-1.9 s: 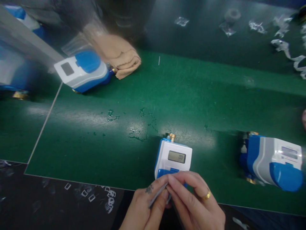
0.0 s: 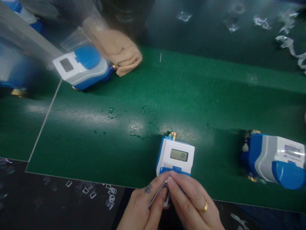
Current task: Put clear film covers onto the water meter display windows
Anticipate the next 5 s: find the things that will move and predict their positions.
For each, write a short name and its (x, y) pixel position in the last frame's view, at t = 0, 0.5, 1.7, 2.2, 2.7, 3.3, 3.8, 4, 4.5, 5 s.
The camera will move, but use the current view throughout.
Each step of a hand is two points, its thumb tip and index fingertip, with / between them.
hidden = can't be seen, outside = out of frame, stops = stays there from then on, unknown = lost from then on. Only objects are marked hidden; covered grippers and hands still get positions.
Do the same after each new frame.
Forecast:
stack of film covers: (159, 193) (150, 182) hidden (152, 154) stops
clear printed film cover: hidden (160, 172) (210, 170) hidden hidden (181, 161) stops
left hand: (165, 190)/(176, 173) (155, 180)/(158, 166) unknown
right hand: (179, 197)/(170, 183) (169, 186)/(164, 188) (225, 177)/(216, 175) unknown

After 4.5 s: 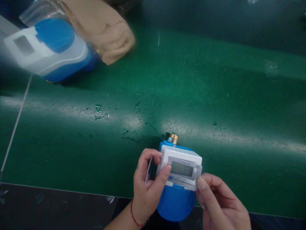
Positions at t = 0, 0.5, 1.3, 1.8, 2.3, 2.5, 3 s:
left hand: (164, 165)/(162, 160) (157, 160)/(160, 157) (165, 164)/(161, 160) (165, 163)/(162, 162) (165, 163)/(162, 162) (164, 162)/(160, 162) (155, 159)/(155, 156)
right hand: (199, 180)/(197, 182) (199, 179)/(198, 184) (198, 179)/(197, 185) (197, 177)/(196, 186) (196, 175)/(196, 185) (200, 177)/(203, 178) (199, 163)/(191, 147)

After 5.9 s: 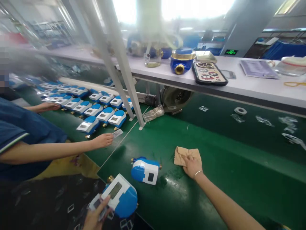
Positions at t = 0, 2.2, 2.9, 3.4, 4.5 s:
blue and white water meter: (120, 195) (85, 210) (120, 206) (143, 205) (158, 187)
blue and white water meter: (145, 171) (145, 171) (145, 171) (145, 171) (209, 183)
tan cloth: (186, 157) (131, 190) (158, 177) outside (195, 139)
stack of film covers: (97, 206) hidden hidden (124, 194) (145, 173)
left hand: (111, 195)/(106, 192) (81, 146)/(79, 145) (127, 143)/(128, 143) (140, 199)/(133, 190) (153, 172)/(153, 172)
right hand: (183, 163)/(183, 157) (135, 195)/(137, 189) (155, 191)/(156, 181) outside (196, 180)/(197, 182)

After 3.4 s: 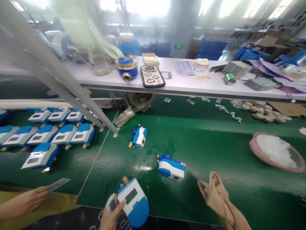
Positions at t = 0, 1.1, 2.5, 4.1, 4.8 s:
blue and white water meter: (133, 201) (146, 179) hidden (185, 183) (185, 183)
blue and white water meter: (171, 168) (174, 158) (202, 191) (202, 188) (201, 188)
blue and white water meter: (139, 137) (139, 137) (139, 137) (157, 183) (166, 186)
tan cloth: (216, 195) (167, 127) stops
stack of film covers: (112, 203) (131, 174) hidden (141, 182) (151, 187)
left hand: (129, 198)/(122, 194) (137, 170)/(138, 169) unknown
right hand: (210, 201)/(209, 189) (174, 159)/(175, 159) (208, 178)/(213, 172) (165, 181)/(166, 175) (201, 201)/(206, 186)

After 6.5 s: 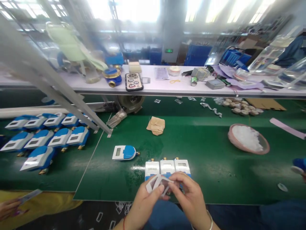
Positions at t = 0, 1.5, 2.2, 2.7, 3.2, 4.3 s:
stack of film covers: (157, 185) (155, 194) (150, 193) (150, 188) (147, 181) (118, 177)
left hand: (167, 185)/(171, 183) (162, 191)/(171, 177) (157, 191)/(168, 177) (156, 187)/(166, 174) (152, 180)/(161, 167) (119, 178)/(120, 168)
right hand: (170, 182)/(168, 181) (171, 195)/(166, 186) (165, 188)/(161, 181) (165, 188)/(160, 178) (161, 183)/(155, 173) (128, 178)/(132, 181)

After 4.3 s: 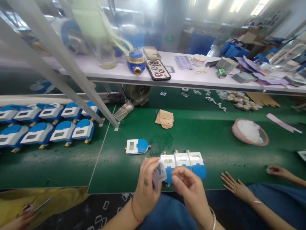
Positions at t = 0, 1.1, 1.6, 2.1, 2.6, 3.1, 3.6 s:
clear printed film cover: (162, 171) (224, 177) (209, 169) (197, 162) stops
right hand: (171, 176)/(172, 178) (232, 178)/(226, 178) unknown

